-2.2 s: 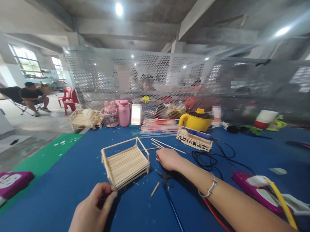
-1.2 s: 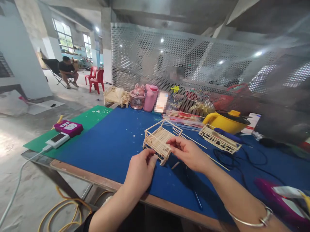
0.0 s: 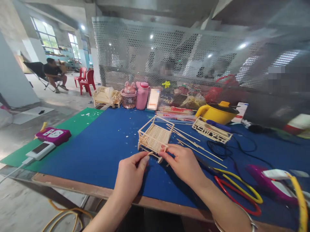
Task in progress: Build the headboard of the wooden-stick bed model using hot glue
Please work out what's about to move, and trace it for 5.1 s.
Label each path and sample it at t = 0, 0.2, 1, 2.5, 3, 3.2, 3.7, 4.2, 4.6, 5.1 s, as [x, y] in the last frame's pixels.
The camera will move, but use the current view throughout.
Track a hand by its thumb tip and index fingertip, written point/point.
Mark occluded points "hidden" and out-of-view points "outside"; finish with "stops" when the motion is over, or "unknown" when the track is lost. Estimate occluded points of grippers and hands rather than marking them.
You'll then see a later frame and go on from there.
blue-handled pliers: [187, 174] [187, 174] [187, 174] [187, 174] [187, 174] [187, 174] [190, 165] [224, 153] [213, 147] [207, 163]
tiny wooden stick piece: [150, 153] [151, 159] [163, 153] [163, 145] [169, 176] [176, 172] [173, 158] [218, 170] [201, 163] [190, 148]
left hand: [148, 155]/[151, 154] [149, 161]/[151, 160] [161, 155]/[161, 159] [162, 147]/[159, 148] [165, 175]/[167, 173] [176, 174]/[177, 180] [172, 159]/[172, 164] [220, 177]/[218, 176] [204, 166]/[201, 169] [196, 149]/[191, 153]
right hand: [161, 151]/[160, 155] [165, 149]/[164, 152] [166, 150]/[163, 151] [166, 146]/[161, 145] [207, 179]/[199, 168] [230, 185]/[224, 173] [193, 174]/[199, 183] [222, 176]/[210, 158] [209, 169]/[195, 141] [230, 192]/[202, 154]

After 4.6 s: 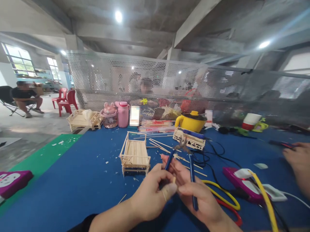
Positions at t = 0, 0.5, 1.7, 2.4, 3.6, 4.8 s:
blue-handled pliers: [182, 161] [183, 177] [184, 187] hidden [155, 165] hidden
tiny wooden stick piece: [174, 180] [163, 166] [165, 173] [168, 177] [144, 175] hidden
left hand: [176, 184]/[175, 187] [167, 167]/[165, 171] [168, 174]/[170, 190] [172, 177]/[173, 189] [146, 176]/[147, 187] [123, 156]/[132, 148]
right hand: [181, 186]/[167, 157] [205, 204]/[178, 168] [197, 205]/[177, 174] unknown

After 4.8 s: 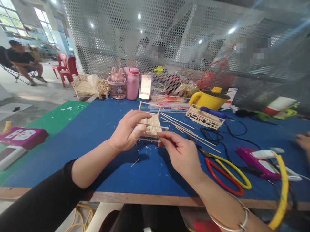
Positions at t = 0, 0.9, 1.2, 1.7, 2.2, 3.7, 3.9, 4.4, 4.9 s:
wooden-stick bed model: [149, 124] [149, 124] [149, 124] [149, 124] [154, 119] [151, 117] stops
left hand: [145, 122]/[152, 116] [165, 143]/[163, 140] [166, 143]/[163, 139] [157, 149]/[153, 151] [145, 131]/[143, 132] [152, 131]/[153, 131] stops
right hand: [162, 137]/[157, 135] [165, 141]/[164, 132] [163, 142]/[165, 134] [168, 139]/[166, 135] [156, 129]/[159, 135] [153, 133]/[151, 132] [153, 133]/[153, 130] [153, 134]/[152, 128] [193, 111]/[191, 109]

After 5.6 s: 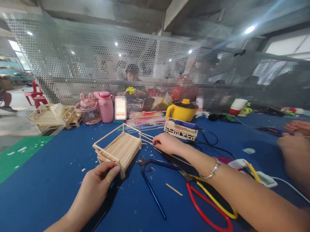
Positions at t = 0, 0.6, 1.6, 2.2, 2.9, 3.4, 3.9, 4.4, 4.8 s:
short wooden stick: [174, 189] [174, 189] [167, 186] [117, 149] [111, 154] [113, 150] [123, 150] [123, 149] [128, 154]
left hand: [120, 167]/[121, 167] [119, 165]/[119, 165] [120, 162]/[123, 167] [117, 162]/[122, 165] [116, 163]/[119, 170] [117, 163]/[123, 162] [116, 163]/[122, 163] [113, 162]/[118, 169] [115, 164]/[119, 167]
right hand: [155, 146]/[153, 147] [160, 148]/[161, 149] [167, 184]/[174, 191] [111, 147]/[114, 149] [104, 156]/[103, 152] [108, 152]/[115, 149] [116, 154]/[120, 152] [117, 151]/[122, 149] [123, 151]/[124, 154]

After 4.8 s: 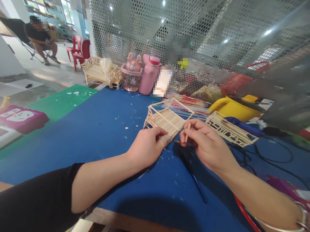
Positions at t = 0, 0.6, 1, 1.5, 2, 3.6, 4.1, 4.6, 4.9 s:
wooden-stick bed model: [167, 119] [168, 122] [168, 122] [169, 117] [177, 122] [167, 129] [163, 130] [161, 126] [164, 124]
short wooden stick: [187, 133] [186, 173] [188, 176] stops
left hand: [168, 136]/[169, 141] [179, 168]/[173, 171] [145, 93]/[141, 98] [142, 102]/[153, 111] [147, 107]/[152, 116] [161, 99]/[165, 113] [168, 109]/[172, 114] [168, 133]/[170, 129] [164, 130]/[163, 125]
right hand: [184, 128]/[185, 131] [185, 178]/[180, 168] [212, 168]/[205, 164] [198, 109]/[188, 110] [216, 138]/[206, 133] [179, 111]/[176, 112] [176, 111]/[174, 113] [170, 106]/[166, 107] [179, 118]/[180, 109]

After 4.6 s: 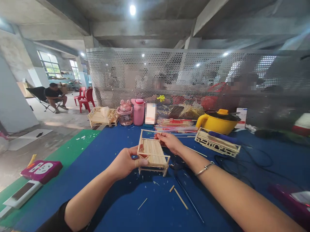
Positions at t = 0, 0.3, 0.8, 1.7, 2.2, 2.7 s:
wooden-stick bed model: [153, 153] [151, 152] [153, 152] [148, 151] [145, 147] [142, 148]
red and yellow scissors: [247, 208] [247, 208] [251, 216] [235, 199] [238, 217] [262, 222]
left hand: [150, 160]/[152, 156] [146, 158]/[148, 154] [141, 143]/[143, 151] [138, 142]/[137, 148] [134, 140]/[135, 146] unknown
right hand: [156, 134]/[154, 135] [165, 143]/[164, 135] [238, 231]/[230, 206] [231, 206]/[226, 188] [246, 226]/[227, 198] [263, 229]/[243, 202]

